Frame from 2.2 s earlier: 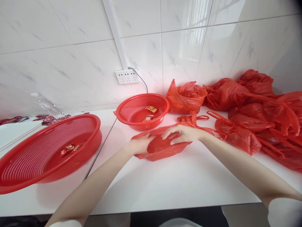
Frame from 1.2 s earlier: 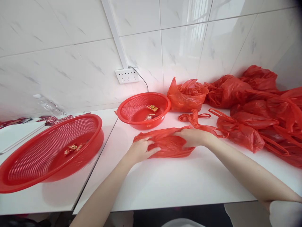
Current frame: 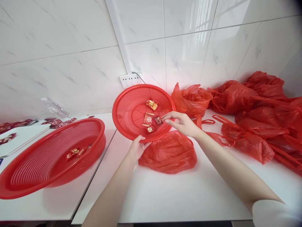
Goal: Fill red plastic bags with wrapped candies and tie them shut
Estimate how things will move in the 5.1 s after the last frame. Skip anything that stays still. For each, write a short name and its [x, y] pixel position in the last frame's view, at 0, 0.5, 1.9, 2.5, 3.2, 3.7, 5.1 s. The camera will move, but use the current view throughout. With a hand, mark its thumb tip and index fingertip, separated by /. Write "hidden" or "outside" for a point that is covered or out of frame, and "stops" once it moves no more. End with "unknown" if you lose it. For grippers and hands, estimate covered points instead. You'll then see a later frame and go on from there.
red plastic colander: [144, 113] [155, 105] [148, 109] [151, 107] [143, 106] [141, 105] [144, 105]
red and gold snack packet: [151, 105] [167, 118] [160, 121] [162, 120] [157, 118] stops
red candy packet with gold ends: [148, 119] [157, 131] [151, 135] [149, 138] [144, 135] [145, 136] [162, 130]
dark red wrapped candy: [159, 120] [161, 124] [162, 150] stops
small red wrapped candy: [150, 129] hidden hidden [166, 133] [164, 134] [167, 145] [167, 145]
left hand: [145, 137]/[145, 135] [152, 144]/[155, 140] [150, 141]/[153, 136] [149, 141]/[153, 136] [146, 138]/[150, 134] [147, 139]/[150, 133] [147, 139]/[152, 137]
right hand: [167, 121]/[163, 121] [167, 127]/[172, 123] [166, 137]/[166, 138] [161, 141]/[157, 131] [161, 137]/[161, 139] [162, 135]/[159, 133] [161, 135]/[163, 137]

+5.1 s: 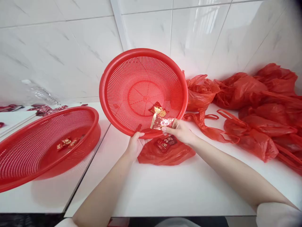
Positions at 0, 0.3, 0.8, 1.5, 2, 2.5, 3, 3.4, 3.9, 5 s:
red plastic colander: [143, 94] [145, 95] [146, 96] [138, 92] [167, 94] [157, 89] [162, 93] [162, 95] [161, 98] [157, 96]
red and gold snack packet: [158, 110] [160, 112] [159, 112] [156, 109] [172, 117] [164, 123] [172, 119] [170, 111] [166, 116] [166, 127]
red candy packet with gold ends: [163, 124] [161, 126] [161, 125] [162, 132] stops
left hand: [145, 133]/[151, 130] [145, 133]/[151, 128] [145, 134]/[151, 130] [144, 132]/[147, 130] [158, 144]/[161, 139] [153, 138]/[155, 131] [153, 139]/[156, 132] [153, 140]/[156, 135] [153, 139]/[156, 133] [150, 137]/[154, 131]
right hand: [162, 129]/[164, 131] [160, 134]/[165, 136] [161, 131]/[161, 132] [178, 122]/[173, 125] [172, 121]/[174, 118] [166, 120]/[165, 128] [181, 107]/[165, 113] [176, 116]/[172, 111] [170, 114]/[167, 114] [170, 115]/[169, 130]

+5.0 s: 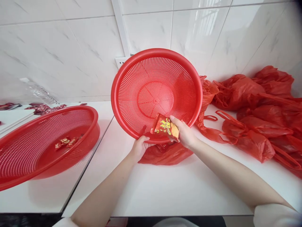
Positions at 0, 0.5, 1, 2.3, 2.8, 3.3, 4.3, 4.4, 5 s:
red plastic bag: [167, 154] [167, 154] [167, 154] [167, 154] [167, 154] [167, 154] [165, 151] [165, 150] [194, 126]
red plastic colander: [157, 96] [134, 90] [134, 87] [162, 71] [53, 141] outside [28, 140] stops
red plastic colander: [48, 144] [48, 144] [48, 144] [118, 121] [126, 106] stops
red and gold snack packet: [166, 127] [163, 135] [168, 144] [168, 144] [168, 144] [168, 144] [168, 144] [168, 144] hidden
left hand: [149, 137]/[154, 131] [140, 131]/[145, 127] [140, 128]/[144, 125] [138, 129]/[150, 135] unknown
right hand: [170, 115]/[168, 131] [163, 128]/[168, 135] [168, 118]/[166, 118] [195, 100]/[188, 97] [132, 142]/[119, 144] [86, 166]/[75, 173] [177, 136]/[173, 134] [183, 130]/[182, 124] [219, 77]/[220, 76]

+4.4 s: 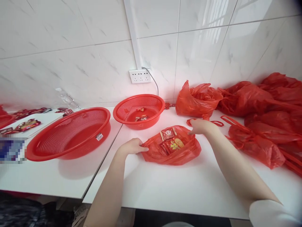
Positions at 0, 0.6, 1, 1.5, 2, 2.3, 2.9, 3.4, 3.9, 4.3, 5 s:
red plastic bag: [172, 147] [187, 118] [184, 128] [173, 133] [164, 130] [165, 130] [169, 129] [176, 125] [183, 133] [189, 135] [246, 123]
left hand: [150, 149]/[142, 152] [132, 100]/[134, 99] [185, 131]/[181, 107] [173, 110]/[177, 117] [165, 113]/[172, 112] [154, 127]/[162, 129] [155, 113]/[164, 117] [141, 114]/[148, 118] [149, 121]/[152, 126] [159, 122]/[159, 126] [157, 117]/[157, 121]
right hand: [188, 133]/[188, 127] [218, 85]/[220, 85] [198, 111]/[197, 111] [183, 116]/[177, 113] [178, 132]/[174, 135] [176, 123]/[177, 126] [181, 115]/[181, 120] [214, 90]/[202, 104] [196, 109]/[199, 108] [186, 134]/[181, 131] [247, 109]/[255, 108]

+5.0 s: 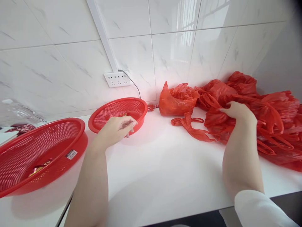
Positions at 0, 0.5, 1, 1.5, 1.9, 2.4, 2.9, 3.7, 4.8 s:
red plastic bag: [191, 127] [180, 127] [147, 130] [150, 131] [152, 143] [155, 140] [152, 138] [153, 135] [152, 142]
left hand: [135, 125]/[136, 129] [143, 127]/[142, 131] [155, 131]/[155, 123] [139, 130]/[138, 130] [159, 135]/[160, 134] [150, 142]/[154, 142] [137, 142]/[137, 125] [157, 134]/[159, 139] [147, 153]/[147, 135]
right hand: [219, 106]/[225, 105] [180, 122]/[179, 121] [159, 118]/[159, 116] [165, 118]/[167, 122] [160, 125]/[162, 127] [168, 116]/[169, 118] [172, 139]/[170, 131] [160, 132]/[158, 135] [163, 147]/[152, 135]

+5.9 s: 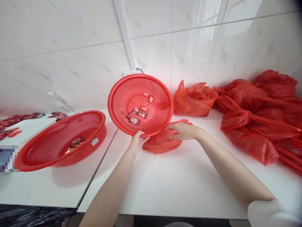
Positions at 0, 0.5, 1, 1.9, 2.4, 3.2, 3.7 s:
red plastic colander: [141, 106] [146, 100] [142, 102] [140, 104] [135, 104] [136, 102] [137, 102]
small gold wrapped candy: [151, 99] [151, 114] [152, 129] [169, 123] [167, 129] [167, 137] [167, 137]
small orange-red wrapped candy: [145, 95] [151, 109] [158, 123] [156, 123] [154, 121] [163, 122] [161, 123]
left hand: [144, 132]/[144, 131] [153, 137]/[154, 132] [149, 135]/[153, 132] [149, 134]/[150, 132] [147, 133]/[148, 131] stops
right hand: [172, 137]/[164, 132] [156, 134]/[156, 125] [158, 137]/[154, 132] [170, 115]/[167, 123] [168, 120]/[166, 130] [165, 121]/[165, 117] [162, 125]/[160, 118]

